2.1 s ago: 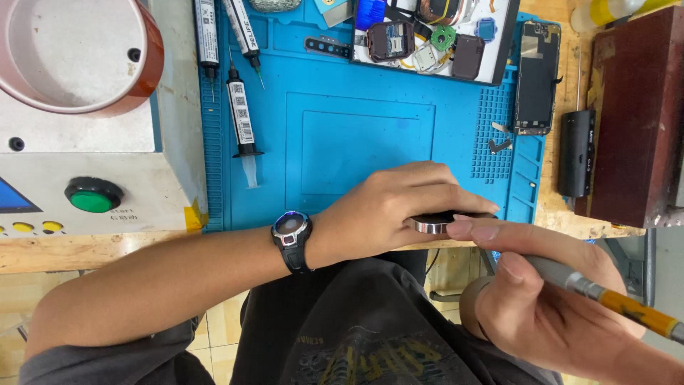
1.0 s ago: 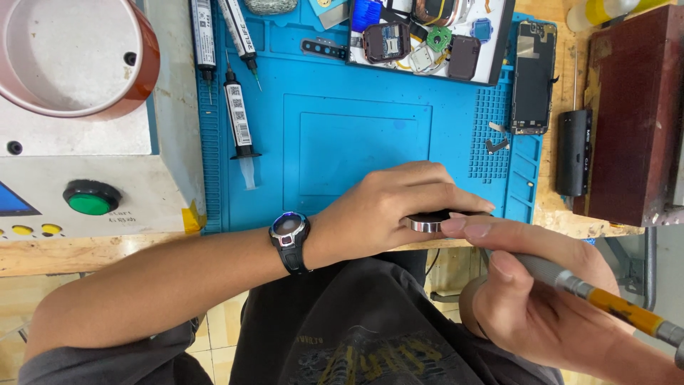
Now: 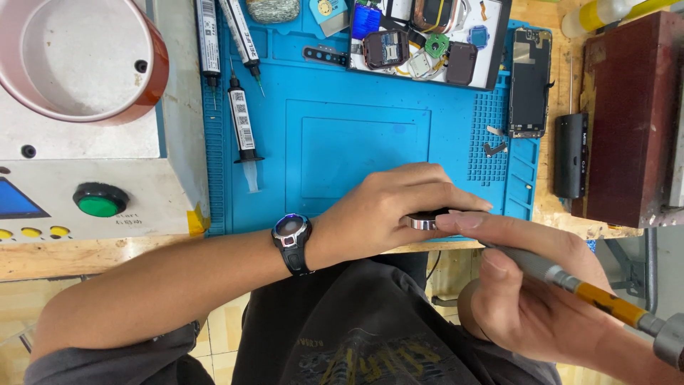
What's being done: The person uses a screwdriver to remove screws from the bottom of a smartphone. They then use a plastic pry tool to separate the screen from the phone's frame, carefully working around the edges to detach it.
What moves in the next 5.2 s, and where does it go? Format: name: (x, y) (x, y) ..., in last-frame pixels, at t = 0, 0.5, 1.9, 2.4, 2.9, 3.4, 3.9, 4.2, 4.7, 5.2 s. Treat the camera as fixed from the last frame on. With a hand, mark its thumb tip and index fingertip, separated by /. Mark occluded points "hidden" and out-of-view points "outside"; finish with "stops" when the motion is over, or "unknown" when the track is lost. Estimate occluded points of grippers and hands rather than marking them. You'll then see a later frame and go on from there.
silver-edged smartphone: (436, 220) (440, 222) (454, 225) (455, 226) (454, 228) stops
grey and orange screwdriver: (562, 279) (567, 283) (567, 280) (566, 286) (564, 294) (572, 302) (578, 300) (580, 301) (581, 298) (586, 293)
left hand: (455, 237)/(485, 209) (461, 242)/(488, 211) (464, 243)/(490, 212) stops
right hand: (499, 250)/(482, 213) (493, 262)/(474, 230) (527, 274)/(537, 247) (526, 286)/(561, 253) (511, 308)/(574, 246) (538, 310)/(676, 350) (497, 290)/outside (536, 310)/(681, 337) (523, 323)/(541, 255) (523, 282)/(519, 255)

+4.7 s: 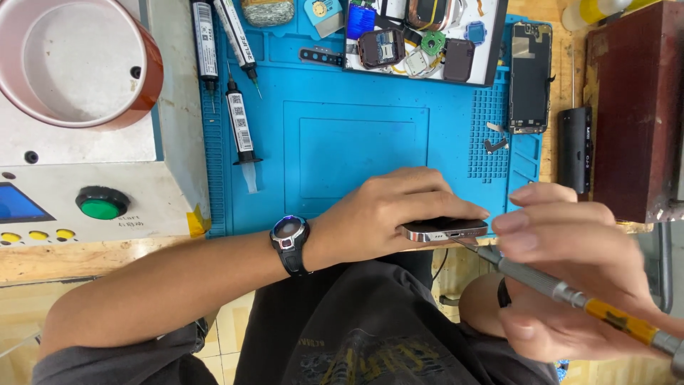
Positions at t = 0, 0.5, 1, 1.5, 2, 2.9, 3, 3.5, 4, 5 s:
grey and orange screwdriver: (569, 294) (572, 289) (623, 236) (605, 259) (572, 295) (563, 292) (566, 291) (570, 293) stops
right hand: (511, 320)/(529, 252) (510, 279)/(507, 252) (542, 225)/(613, 210) (532, 252)/(521, 230) (511, 288)/(514, 238) (498, 263)/(471, 232) (491, 263)/(466, 231) (501, 260)/(466, 233) (514, 261)/(487, 237) (521, 262)/(481, 237)

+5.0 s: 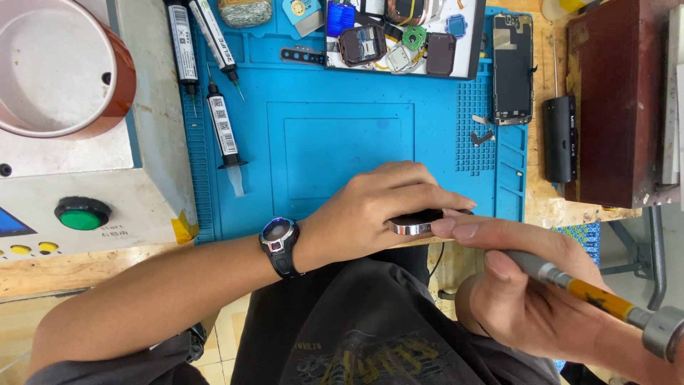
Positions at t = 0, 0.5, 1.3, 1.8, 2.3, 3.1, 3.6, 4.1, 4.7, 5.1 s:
grey and orange screwdriver: (555, 276) (551, 276) (554, 272) (558, 260) (550, 259) (570, 264) (573, 266) (573, 269) (576, 269) (569, 270)
right hand: (503, 252)/(465, 229) (495, 249)/(466, 229) (495, 244)/(474, 228) (522, 237)/outside (498, 272)/(540, 205) (541, 282)/(631, 297) (550, 275)/(683, 319) (550, 284)/(577, 271) (541, 283)/(675, 318) (526, 282)/(633, 314)

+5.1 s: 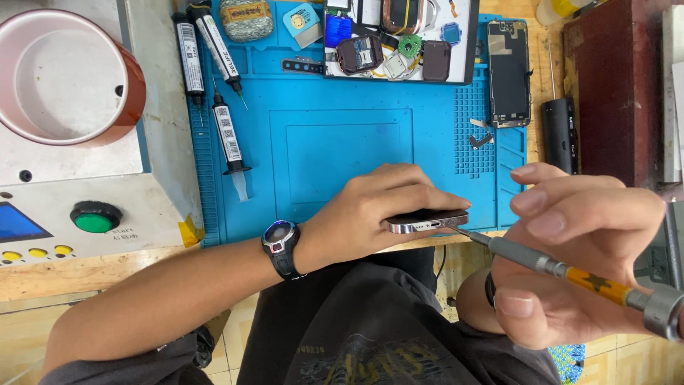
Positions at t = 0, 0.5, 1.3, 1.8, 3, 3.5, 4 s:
grey and orange screwdriver: (552, 266) (553, 268) (578, 222) (611, 212) (471, 262) (604, 175) (570, 164)
left hand: (443, 236)/(465, 210) (443, 235)/(465, 208) (442, 231)/(462, 206) (442, 240)/(463, 209) (477, 238)/(476, 212) (466, 225)/(478, 209) (470, 230)/(484, 214)
right hand: (514, 279)/(609, 306) (507, 290)/(632, 290) (530, 232)/outside (575, 220)/outside (445, 251)/(450, 239) (561, 165)/(618, 141) (535, 158)/(564, 139)

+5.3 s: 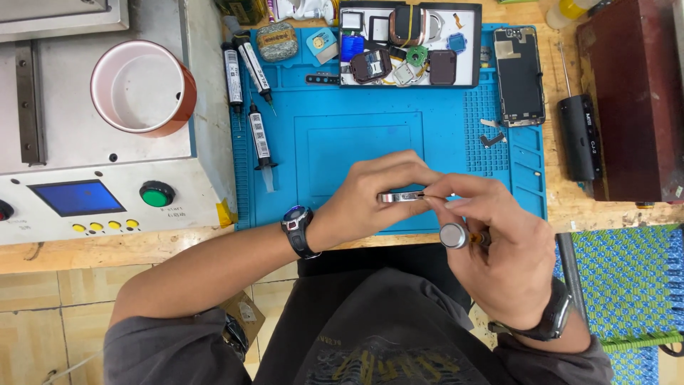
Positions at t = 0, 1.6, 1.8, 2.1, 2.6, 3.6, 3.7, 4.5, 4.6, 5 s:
silver-edged smartphone: (410, 197) (415, 199) (419, 209) (422, 233) (419, 253) (401, 210) (400, 209) (406, 210) (407, 210) (416, 207)
black tray of watch parts: (409, 45) (409, 45) (409, 45) (409, 45) (392, 58) (379, 97) stops
light blue pry tool: (323, 45) (323, 45) (323, 45) (323, 45) (323, 45) (318, 44) (318, 45) (319, 46) (319, 45) (359, 97)
left hand: (434, 204)/(447, 187) (442, 212)/(453, 190) (442, 221)/(456, 199) (438, 245)/(461, 226) (441, 261)/(456, 238) (429, 254)/(444, 212) (426, 254)/(444, 211) (449, 270)/(457, 207) (448, 271)/(457, 208) (455, 264)/(466, 197)

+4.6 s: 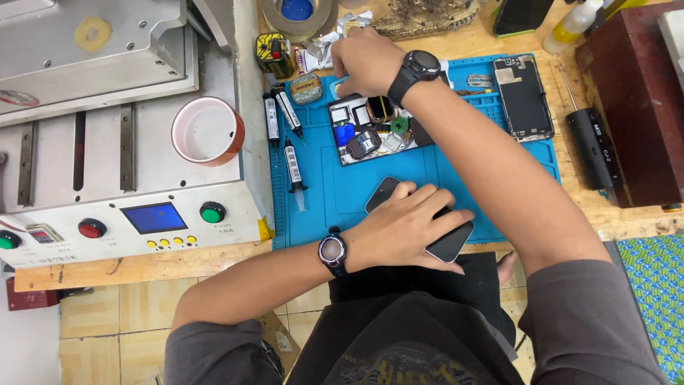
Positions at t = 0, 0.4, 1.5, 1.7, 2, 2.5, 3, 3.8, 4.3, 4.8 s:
silver-edged smartphone: (420, 219) (428, 216) (433, 205) (433, 203) (429, 200) (419, 195) (412, 196) stops
light blue pry tool: (339, 88) (374, 125) (492, 252) (493, 249) (498, 247) (463, 182) (450, 186) (443, 184) stops
left hand: (463, 274)/(466, 215) (470, 269)/(475, 205) (419, 230)/(431, 178) (418, 231)/(431, 176) (414, 226)/(425, 181) (409, 221)/(415, 168) (402, 223)/(409, 164) stops

